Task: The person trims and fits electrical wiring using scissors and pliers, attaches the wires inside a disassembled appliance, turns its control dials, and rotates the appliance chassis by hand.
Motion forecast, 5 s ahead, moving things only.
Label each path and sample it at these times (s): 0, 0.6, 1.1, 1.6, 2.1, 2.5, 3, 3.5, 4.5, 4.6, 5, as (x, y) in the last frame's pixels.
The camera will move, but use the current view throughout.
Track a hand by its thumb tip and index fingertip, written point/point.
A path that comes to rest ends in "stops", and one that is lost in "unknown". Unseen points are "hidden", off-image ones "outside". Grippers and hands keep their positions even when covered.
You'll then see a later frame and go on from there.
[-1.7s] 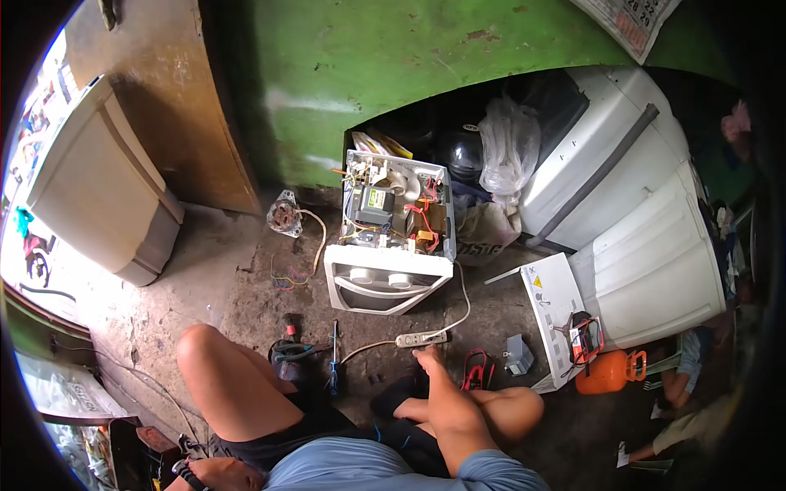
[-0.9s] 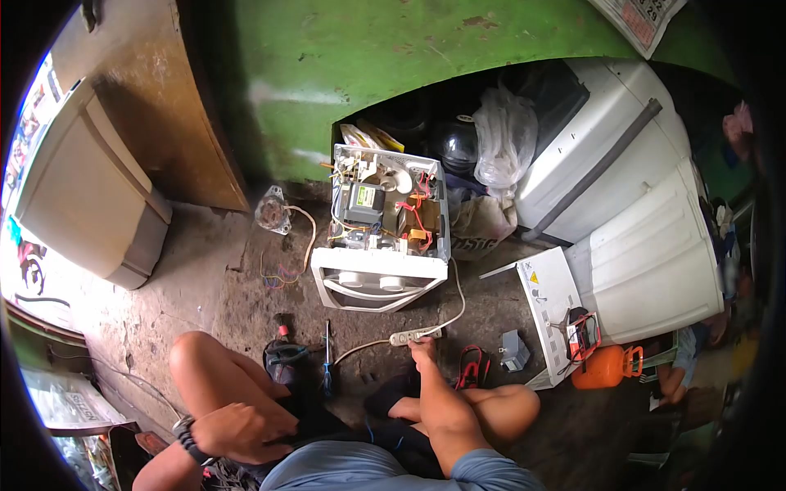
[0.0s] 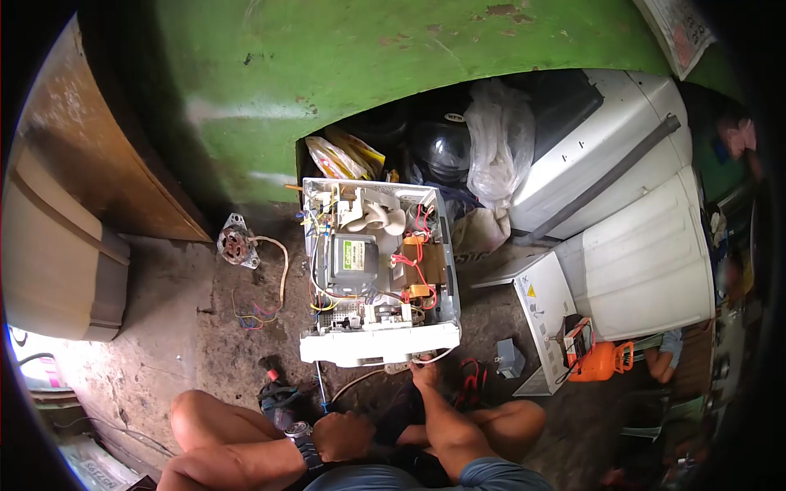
white microwave oven with cover removed: (378, 270) (378, 270) (378, 270) (378, 270) (378, 270) (378, 270) (378, 270) (378, 274) (378, 289) (377, 292) (375, 302)
white power cord with plug: (437, 357) (440, 358) (447, 350) (459, 336) (478, 323) (448, 310) stops
left hand: (362, 445)/(362, 436) (363, 434)/(368, 422) (363, 445)/(367, 432) (358, 452)/(364, 438) (357, 456)/(358, 448) (346, 460)/(348, 440) (318, 363)/(295, 342) (311, 358)/(289, 363) (315, 381)/(291, 373) (312, 382)/(290, 376) (302, 389)/(290, 385)
right hand: (409, 364)/(419, 358) (411, 363)/(420, 357) (411, 361)/(421, 359) (418, 362)/(423, 359) (455, 358)/(453, 356) (466, 352)/(469, 347) (467, 295)/(463, 284) (451, 256)/(441, 249) (452, 273)/(442, 259) (452, 277)/(443, 262) (455, 294)/(447, 277)

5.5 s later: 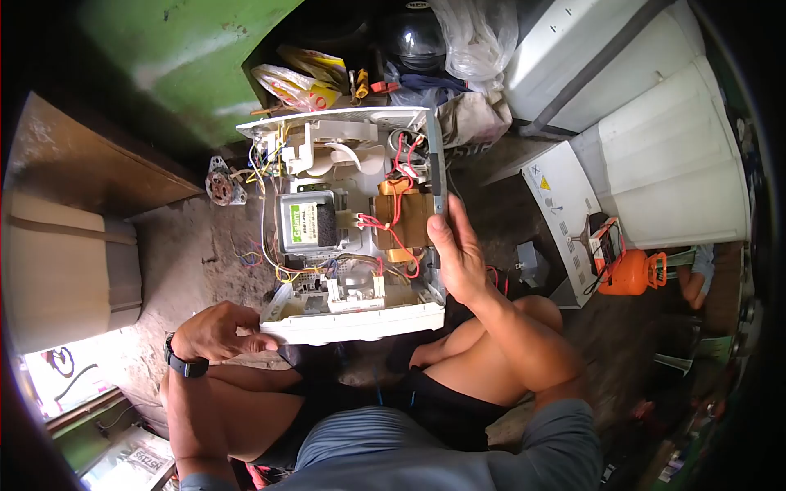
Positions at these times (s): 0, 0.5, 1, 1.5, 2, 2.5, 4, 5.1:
white microwave oven with cover removed: (351, 226) (343, 223) (336, 225) (331, 222) (332, 223) (335, 226) (369, 225) (382, 227)
left hand: (276, 345)/(267, 343) (276, 351)/(276, 345) (350, 340)/(364, 317) (337, 323)/(353, 303) (327, 330)/(352, 302) (344, 334)/(363, 314) (362, 330)/(365, 312) (368, 333)/(367, 313)

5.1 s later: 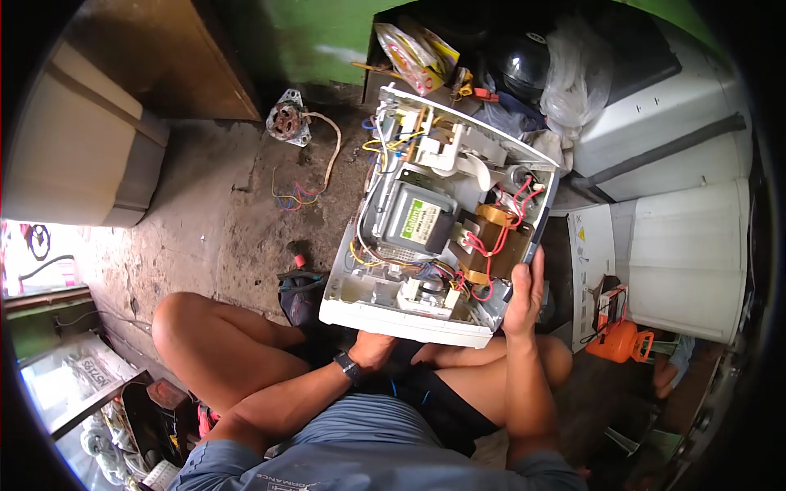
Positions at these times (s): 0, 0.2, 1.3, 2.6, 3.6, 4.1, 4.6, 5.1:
left hand: (405, 324)/(406, 304) (404, 324)/(408, 310) (408, 326)/(420, 317) (391, 316)/(401, 312) (399, 323)/(404, 306) (402, 322)/(407, 306) (410, 325)/(416, 310) (428, 406)/(421, 390)

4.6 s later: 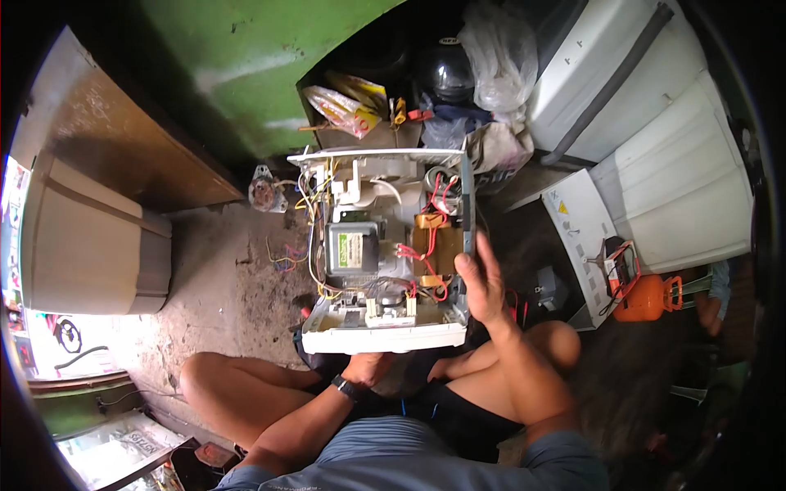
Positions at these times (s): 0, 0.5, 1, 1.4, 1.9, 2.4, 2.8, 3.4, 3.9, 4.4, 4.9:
white microwave oven with cover removed: (387, 252) (388, 246) (378, 240) (378, 241) (383, 245) (383, 244) (384, 246) (388, 248) (384, 242) (384, 242) (393, 229)
left hand: (391, 340)/(397, 326) (415, 409)/(412, 397) (399, 372)/(397, 356) (395, 372)/(395, 356) (402, 373)/(406, 356) (404, 372)/(406, 357) (403, 371)/(407, 358) (403, 369)/(409, 358) (401, 372)/(405, 358) stops
right hand: (461, 257)/(462, 225) (462, 257)/(459, 227) (464, 255)/(461, 228) (463, 256)/(465, 227) (462, 256)/(465, 227) (464, 258)/(466, 228) (465, 257)/(465, 229) (462, 258)/(463, 227) (464, 258)/(465, 228) (465, 258)/(467, 229) (460, 273)/(465, 238)

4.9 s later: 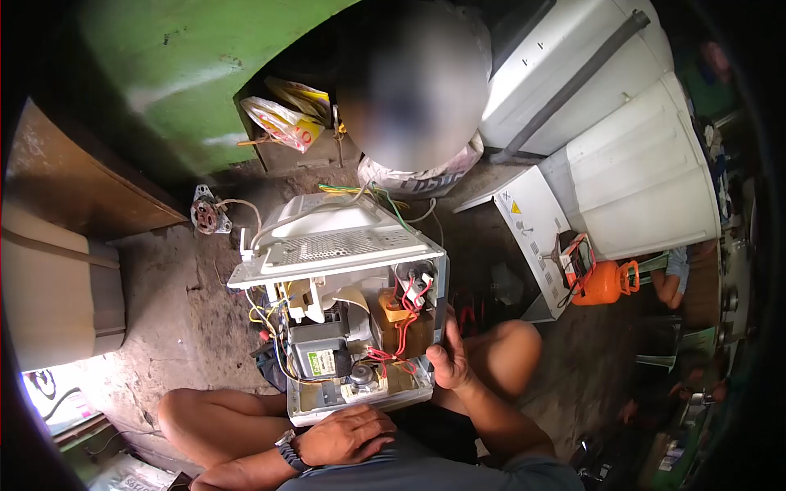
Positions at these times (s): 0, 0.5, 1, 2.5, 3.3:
white microwave oven with cover removed: (354, 301) (351, 298) (353, 298) (346, 311) (314, 214)
left hand: (388, 442)/(392, 429) (384, 439)/(392, 429) (381, 436)/(391, 427) (383, 430)/(391, 419) (358, 324)/(361, 298)
right hand: (431, 350)/(432, 303) (432, 346)/(428, 302) (434, 344)/(431, 298) (432, 310)/(426, 274) (398, 189)/(391, 178)

